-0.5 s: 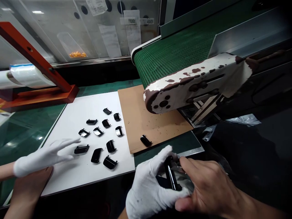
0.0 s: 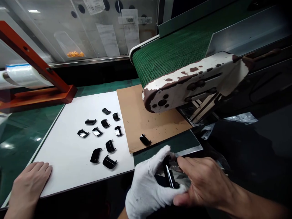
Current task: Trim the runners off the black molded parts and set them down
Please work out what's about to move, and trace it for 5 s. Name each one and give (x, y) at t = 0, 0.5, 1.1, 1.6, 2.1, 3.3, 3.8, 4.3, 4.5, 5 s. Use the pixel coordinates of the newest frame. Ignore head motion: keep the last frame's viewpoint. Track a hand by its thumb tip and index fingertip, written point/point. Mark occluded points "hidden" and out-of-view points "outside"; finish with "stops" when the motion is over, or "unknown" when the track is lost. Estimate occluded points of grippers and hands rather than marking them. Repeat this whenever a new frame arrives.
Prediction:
white-handled trimming knife: (177, 167) (177, 168) (176, 167) (179, 173) (181, 166) hidden hidden (180, 168) (182, 172) (190, 167)
glossy black molded part: (169, 173) (169, 172) (167, 172) (168, 171) (168, 172) (70, 165) stops
glossy black molded part: (145, 141) (145, 141) (145, 141) (145, 141) (145, 141) (145, 141) (144, 142) (154, 154) (158, 162) (168, 163)
left hand: (186, 192)/(169, 149) (187, 188)/(170, 149) (184, 188)/(171, 150) (186, 186)/(172, 150) (186, 187)/(171, 148) (77, 163)/(69, 156) (147, 149)/(137, 129) (161, 163)/(146, 134) (167, 172)/(148, 139) (174, 195)/(147, 138)
right hand: (176, 206)/(182, 174) (176, 201)/(181, 172) (172, 199)/(180, 173) (173, 194)/(183, 177) (171, 202)/(181, 174) unknown

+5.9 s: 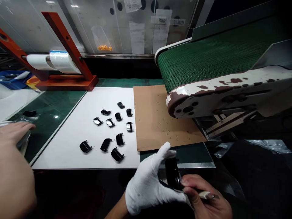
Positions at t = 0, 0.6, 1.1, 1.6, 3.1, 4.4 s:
white-handled trimming knife: (204, 195) (203, 199) (196, 179) (191, 183) (180, 180) (181, 194)
glossy black molded part: (173, 173) (172, 176) (171, 180) (176, 188) (171, 181) (168, 175)
left hand: (188, 209)/(167, 142) (187, 210)/(172, 148) (190, 215)/(169, 147) outside/(174, 153) (187, 208)/(170, 156) (188, 208)/(166, 149)
right hand: (185, 186)/(184, 187) (183, 192)/(183, 193) (197, 178)/(188, 186) outside/(183, 193) (174, 206)/(172, 181) (176, 212)/(184, 198)

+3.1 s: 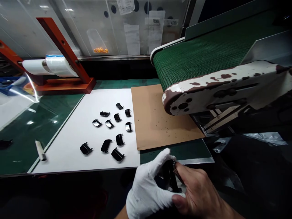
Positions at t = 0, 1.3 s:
white-handled trimming knife: (178, 175) (179, 187)
glossy black molded part: (171, 176) (167, 170)
left hand: (186, 200)/(169, 152) (186, 200)/(164, 145)
right hand: (172, 198)/(171, 176) (174, 203)/(183, 191)

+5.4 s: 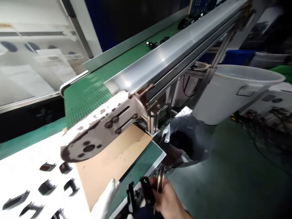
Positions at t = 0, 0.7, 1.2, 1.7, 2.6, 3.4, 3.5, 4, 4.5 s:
white-handled trimming knife: (160, 181) (144, 179) (141, 195) (147, 190) hidden (169, 186) (163, 189) (154, 182) (150, 180)
glossy black molded part: (131, 196) (113, 215) (111, 213) outside outside (113, 187) (110, 179) (107, 176) (107, 176)
glossy black molded part: (147, 191) (140, 187) (140, 188) (141, 198) (152, 200) (165, 169) (160, 159) (144, 189) (132, 199)
curved black plastic runner: (139, 194) (129, 198) (130, 196) (130, 204) (143, 212) (160, 185) (160, 180) (153, 178) (143, 184)
right hand: (142, 192)/(145, 189) (133, 195)/(135, 190) (134, 202)/(135, 190) (135, 210)/(137, 203) (140, 209)/(142, 216) (161, 185)/(165, 185) (156, 179)/(159, 181) (148, 178)/(147, 182) (136, 186)/(143, 193)

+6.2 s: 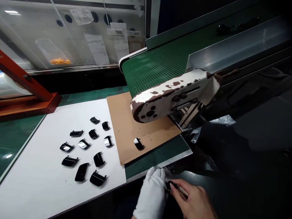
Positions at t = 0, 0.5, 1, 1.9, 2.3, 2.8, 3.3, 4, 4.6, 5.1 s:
white-handled trimming knife: (182, 192) (209, 145) (183, 180) (175, 180) (175, 179) (174, 178) (183, 181) (201, 190) (193, 187) hidden
glossy black molded part: hidden (161, 177) (165, 183) (168, 187) (168, 185) (167, 182) (164, 183) (158, 177) (163, 173) hidden
left hand: (162, 184)/(166, 170) (177, 193)/(160, 154) (186, 202)/(163, 155) (188, 206)/(168, 158) (185, 202)/(167, 158) (186, 202)/(165, 157) (187, 206)/(162, 153) (178, 194)/(156, 150) (176, 197)/(155, 151) (172, 201)/(149, 150)
right hand: (172, 186)/(171, 184) (203, 146)/(194, 148) outside/(183, 187) outside/(169, 180) outside/(168, 178) outside/(171, 182) (197, 208)/(180, 190) (177, 188)/(176, 183) (172, 180)/(168, 182) unknown

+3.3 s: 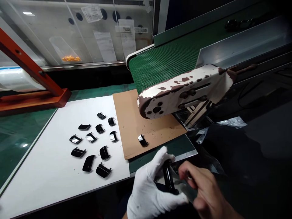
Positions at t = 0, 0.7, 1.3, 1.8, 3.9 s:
white-handled trimming knife: (188, 177) (206, 188) (198, 184) hidden hidden
glossy black molded part: (168, 178) (161, 173) (165, 169) hidden (164, 187)
left hand: (191, 201)/(167, 149) (181, 190)/(160, 146) (180, 192)/(159, 146) (175, 196)/(154, 145) outside/(163, 155)
right hand: (202, 203)/(183, 186) (180, 184)/(179, 179) (176, 176)/(172, 178) unknown

